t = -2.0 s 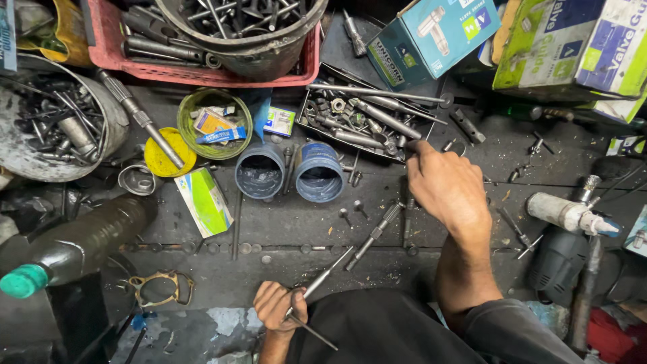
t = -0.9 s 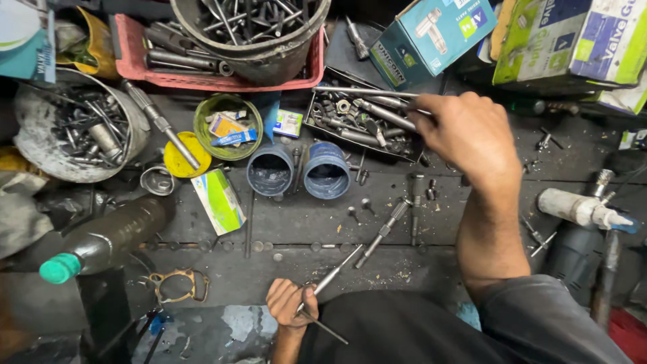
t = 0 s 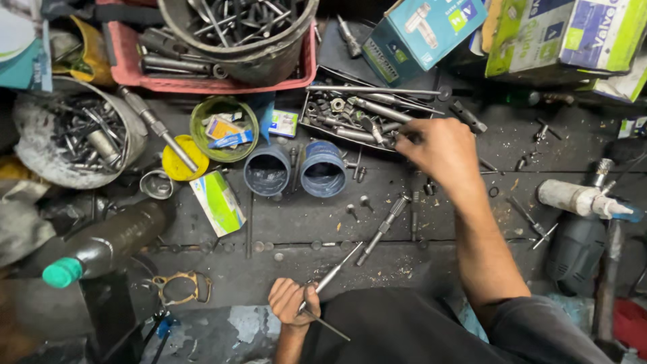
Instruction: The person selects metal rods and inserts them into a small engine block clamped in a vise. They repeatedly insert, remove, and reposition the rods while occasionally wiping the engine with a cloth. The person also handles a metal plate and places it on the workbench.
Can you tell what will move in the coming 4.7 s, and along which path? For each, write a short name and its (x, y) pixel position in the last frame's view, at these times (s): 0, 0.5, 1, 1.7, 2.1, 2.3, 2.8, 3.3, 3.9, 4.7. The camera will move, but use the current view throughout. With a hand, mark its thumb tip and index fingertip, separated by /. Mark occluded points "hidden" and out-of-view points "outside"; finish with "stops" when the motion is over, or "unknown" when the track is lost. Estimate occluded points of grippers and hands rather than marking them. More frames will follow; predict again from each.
steel T-handle tool with tapered shaft: (319, 288) (322, 293) (328, 303) outside outside outside outside outside outside outside
small round valve seat cutter: (412, 139) (418, 160) (386, 246) outside outside outside outside outside outside outside
left hand: (309, 282)/(310, 286) (310, 284)/(310, 290) (315, 298)/(317, 300) outside outside outside outside outside outside outside
right hand: (401, 143)/(407, 132) (435, 161)/(432, 161) (389, 241)/(379, 235) outside outside outside outside outside outside outside

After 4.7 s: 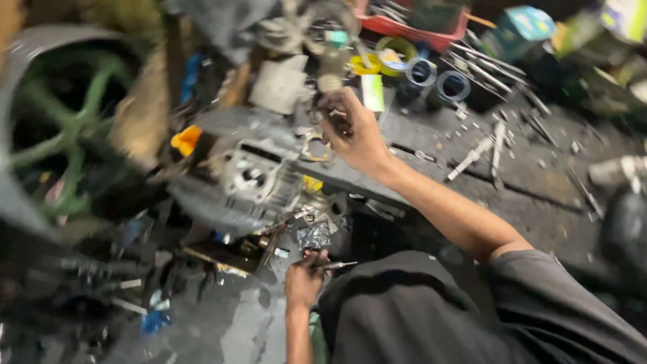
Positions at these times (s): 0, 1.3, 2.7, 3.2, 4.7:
steel T-handle tool with tapered shaft: (329, 267) (469, 169) (459, 174) (461, 171) (466, 168)
small round valve seat cutter: (334, 109) (597, 141) hidden hidden hidden
left hand: (326, 256)/(326, 260) (464, 175)/(471, 161) (455, 181)/(458, 170) (458, 178)/(460, 167) (462, 174)/(465, 164)
right hand: (319, 120)/(323, 105) (598, 145)/(595, 144) (553, 53)/(554, 55) (570, 66)/(574, 63) (544, 63)/(550, 62)

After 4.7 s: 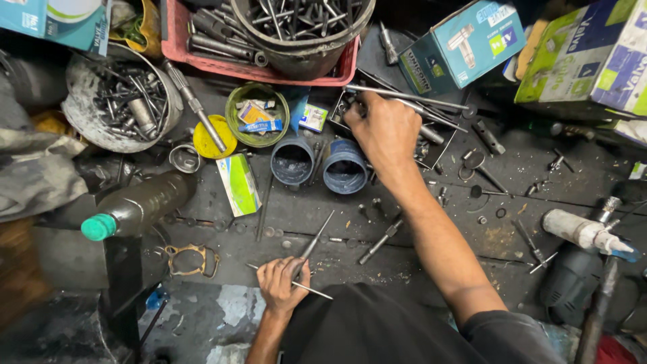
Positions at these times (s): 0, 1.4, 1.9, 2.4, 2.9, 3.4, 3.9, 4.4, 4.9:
steel T-handle tool with tapered shaft: (304, 257) (311, 252) (307, 252) (310, 251) (311, 251) (313, 250) (311, 253) (314, 247) (316, 248)
thin steel pilot rod with collar: hidden hidden hidden (465, 143) (437, 139) hidden hidden hidden hidden
thick polished steel rod: (425, 131) (425, 131) (425, 131) (425, 131) (425, 131) (434, 122) (429, 117) (420, 107) (439, 96)
right hand: (352, 109)/(363, 100) (403, 132)/(403, 120) (399, 135)/(398, 120) (481, 148)/(496, 141) (436, 143)/(449, 135) (442, 129)/(443, 130) (404, 131)/(412, 129) (416, 117)/(425, 117) (420, 118)/(430, 121)

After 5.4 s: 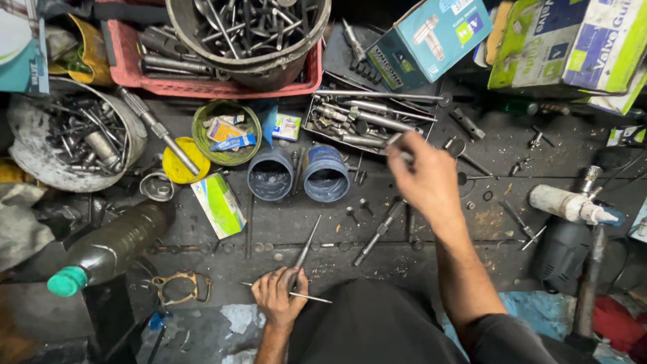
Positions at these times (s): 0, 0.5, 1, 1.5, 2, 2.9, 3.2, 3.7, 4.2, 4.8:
steel T-handle tool with tapered shaft: (300, 260) (301, 258) (300, 261) (303, 261) (302, 258) (309, 269) (313, 270) (325, 269) (338, 313) outside
thick polished steel rod: (384, 121) (384, 121) (377, 128) (377, 137) (373, 121) (377, 135) (377, 135) (377, 135) hidden hidden
left hand: (300, 271)/(294, 268) (300, 272)/(293, 269) (300, 272)/(292, 271) (302, 274)/(293, 271) (302, 270)/(294, 270) (311, 281)/(301, 277) (312, 278)/(303, 269) (333, 275)/(319, 262) (349, 323)/(346, 307) outside
right hand: (389, 148)/(397, 146) (389, 114)/(398, 113) (388, 153)/(395, 148) (397, 130)/(405, 129) (404, 131)/(412, 125) (384, 119)/(383, 103) (410, 111)/(418, 97) (386, 177)/(391, 169) (351, 274)/(351, 262) (341, 299)/(330, 290)

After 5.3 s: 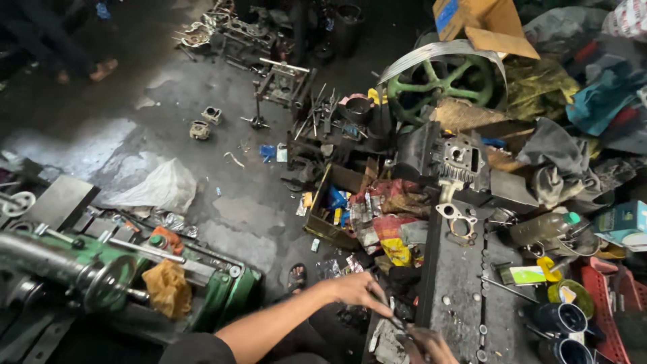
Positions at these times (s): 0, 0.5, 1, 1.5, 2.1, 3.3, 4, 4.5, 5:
steel T-handle tool with tapered shaft: (390, 316) (364, 333) (298, 338) (277, 324) (294, 321) (282, 321) (269, 325) (265, 323) (239, 322)
small shiny valve seat cutter: (402, 333) (378, 346) (324, 341) (303, 327) (319, 324) (305, 324) (290, 328) (286, 326) (256, 327)
left hand: (383, 318)/(384, 315) (360, 326)/(359, 326) (289, 336)/(288, 336) (274, 309)/(270, 318) (286, 294)/(287, 320) (275, 297)/(285, 314) (261, 299)/(271, 315) (256, 299)/(266, 317) (231, 298)/(237, 316)
right hand: (405, 343)/(407, 329) (379, 345)/(382, 334) (319, 328)/(322, 321) (296, 328)/(301, 316) (327, 302)/(313, 327) (322, 310)/(314, 333) (302, 316)/(302, 347) (300, 315)/(296, 342) (265, 327)/(261, 326)

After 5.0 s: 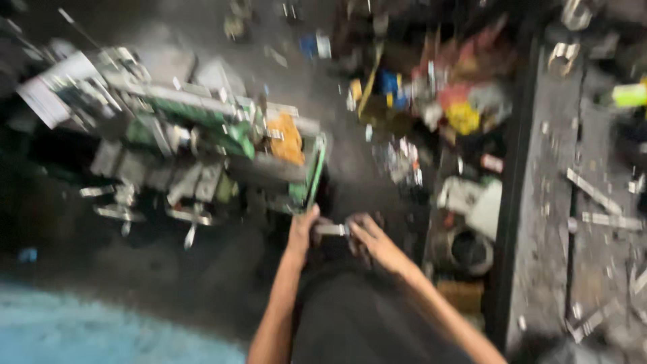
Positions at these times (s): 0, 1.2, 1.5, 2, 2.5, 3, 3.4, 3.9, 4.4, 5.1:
steel T-handle tool with tapered shaft: (329, 230) (345, 248) (377, 223) (377, 176) (522, 58) outside outside outside outside outside
small shiny valve seat cutter: (346, 231) (364, 260) (368, 219) (376, 158) (437, 63) outside outside outside outside outside
left hand: (315, 211)/(325, 224) (328, 218)/(326, 233) (355, 211)/(365, 223) (379, 190)/(384, 186) (436, 86)/(436, 61) outside outside outside outside outside
right hand: (354, 229)/(349, 229) (353, 262)/(345, 228) (392, 223)/(389, 210) (418, 220)/(428, 175) (502, 64)/(517, 39) outside outside outside outside outside

